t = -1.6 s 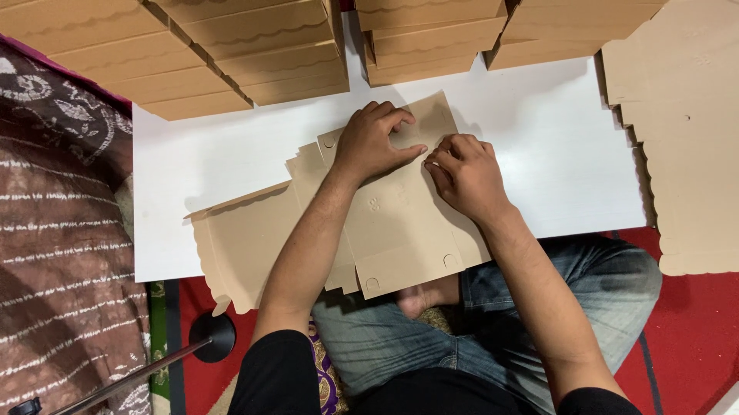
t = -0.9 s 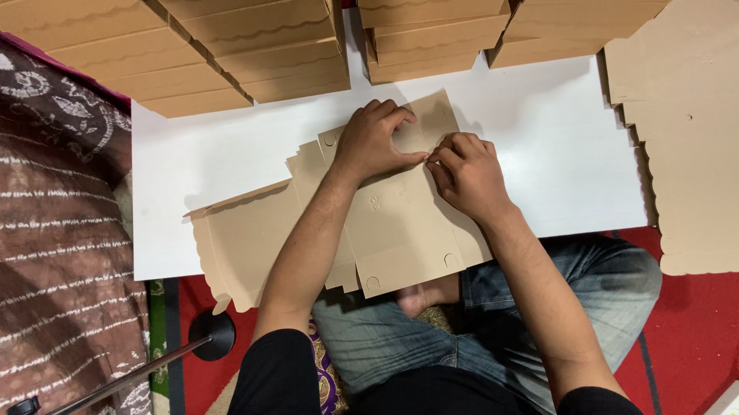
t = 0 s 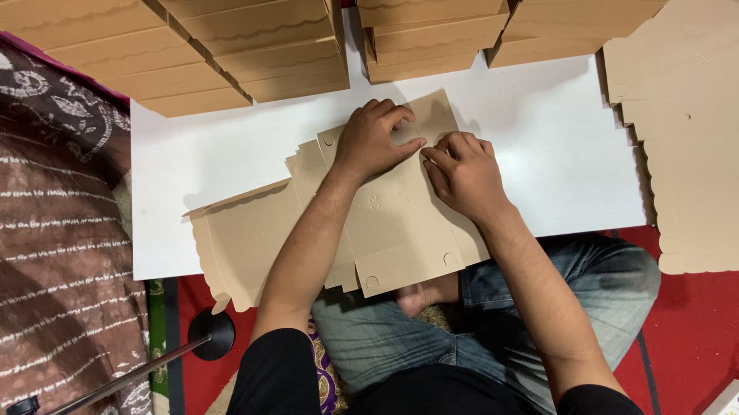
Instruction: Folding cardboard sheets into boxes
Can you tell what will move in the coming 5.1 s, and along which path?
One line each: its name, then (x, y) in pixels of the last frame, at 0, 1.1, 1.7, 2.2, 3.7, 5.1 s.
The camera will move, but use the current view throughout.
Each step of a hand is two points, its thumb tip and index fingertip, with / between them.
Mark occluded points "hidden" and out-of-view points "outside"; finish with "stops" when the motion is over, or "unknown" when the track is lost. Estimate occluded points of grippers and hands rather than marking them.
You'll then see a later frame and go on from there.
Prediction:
right hand: (432, 166)/(429, 157) (431, 165)/(429, 157) (432, 167)/(433, 161) (432, 168)/(431, 163) (432, 168)/(429, 159) (442, 171)/(437, 177)

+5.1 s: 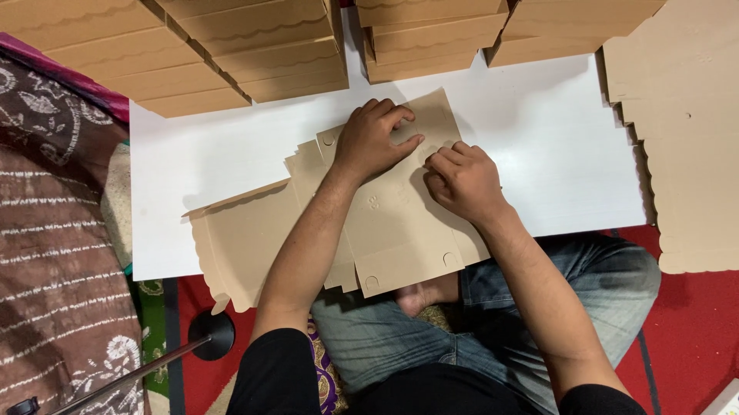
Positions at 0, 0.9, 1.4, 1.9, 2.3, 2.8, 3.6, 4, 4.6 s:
right hand: (441, 170)/(436, 176) (439, 170)/(430, 167) (435, 171)/(428, 157) (427, 169)/(427, 162) (426, 168)/(425, 159) (423, 167)/(428, 163) (427, 164)/(429, 158) (426, 164)/(429, 158) (425, 162)/(424, 145)

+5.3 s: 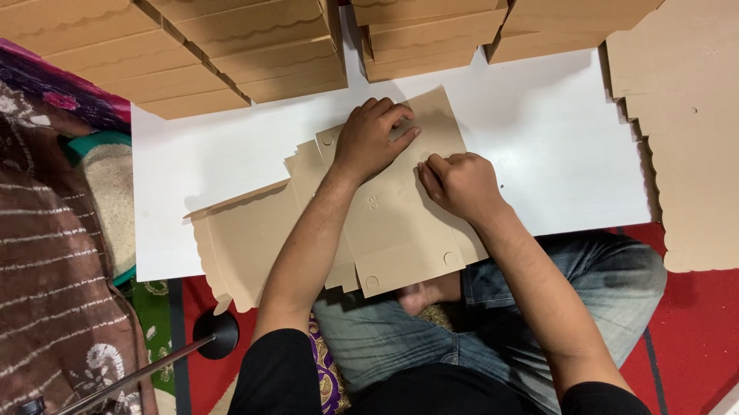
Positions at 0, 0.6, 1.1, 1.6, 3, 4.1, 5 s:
flat die-cut cardboard box blank: (346, 207) (345, 208) (346, 208) (346, 208) (351, 212) (382, 199) (414, 200)
left hand: (415, 133)/(410, 120) (413, 133)/(409, 122) (413, 133)/(408, 120) (413, 134)/(407, 122) (425, 134)/(415, 126) (467, 124)/(459, 114) (384, 184)/(381, 170)
right hand: (427, 168)/(439, 175) (427, 162)/(424, 152) (421, 162)/(419, 141) (422, 163)/(421, 144) (447, 240)/(452, 219) (455, 280)/(469, 241) (453, 141)/(459, 126)

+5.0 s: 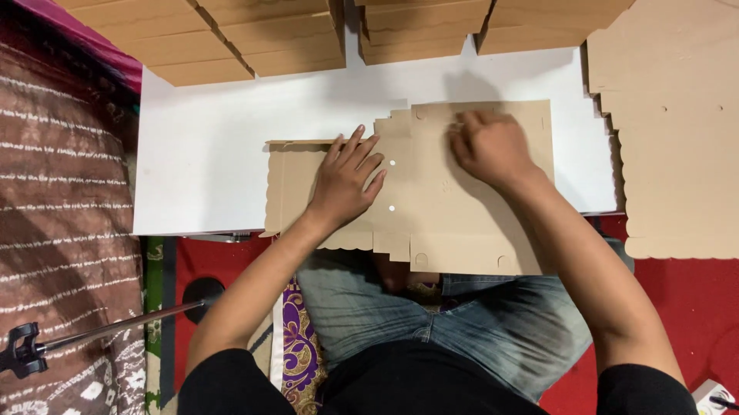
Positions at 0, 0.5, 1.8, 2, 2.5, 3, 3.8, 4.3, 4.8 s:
left hand: (383, 170)/(381, 157) (384, 175)/(382, 158) (400, 174)/(379, 129) (403, 180)/(381, 129) (390, 163)/(382, 129) (382, 162)/(381, 129) (382, 162)/(381, 137) stops
right hand: (456, 135)/(463, 121) (387, 140)/(389, 127) (390, 131)/(389, 106) (391, 129)/(390, 108) (396, 128)/(393, 104) (396, 126)/(392, 108) (393, 130)/(380, 122) stops

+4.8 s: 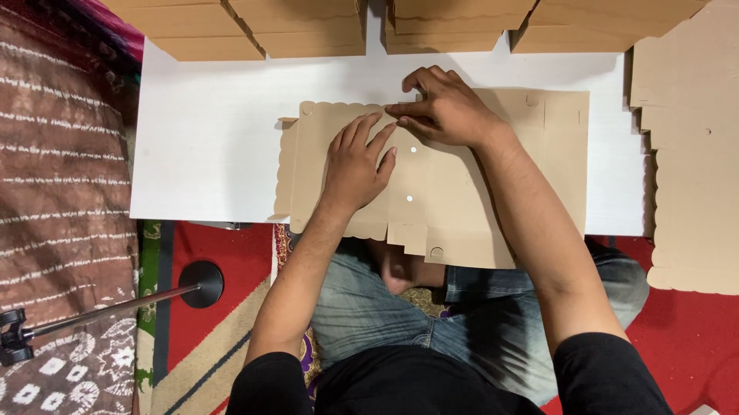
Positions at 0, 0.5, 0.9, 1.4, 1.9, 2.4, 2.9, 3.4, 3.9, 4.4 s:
left hand: (392, 150)/(392, 125) (393, 152)/(391, 138) (395, 176)/(391, 166) (393, 205)/(390, 200) (389, 230)/(387, 220) (398, 218)/(391, 200) (401, 184)/(393, 168) (404, 158)/(392, 134) (406, 157)/(393, 129) (405, 158)/(392, 136)

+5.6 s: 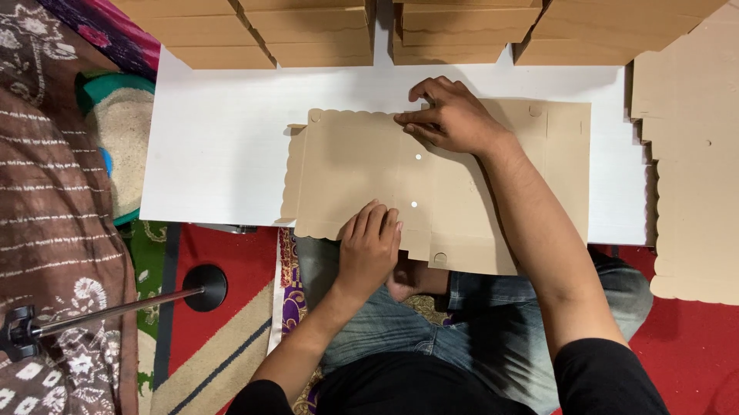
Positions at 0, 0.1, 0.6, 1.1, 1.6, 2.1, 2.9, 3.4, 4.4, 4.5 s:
left hand: (398, 226)/(395, 210) (398, 228)/(394, 212) (399, 239)/(394, 220) (421, 246)/(404, 216) (434, 225)/(408, 177) (444, 199)/(409, 150) (449, 189)/(411, 147) (446, 186)/(410, 158) (422, 227)/(403, 203) (419, 234)/(403, 211)

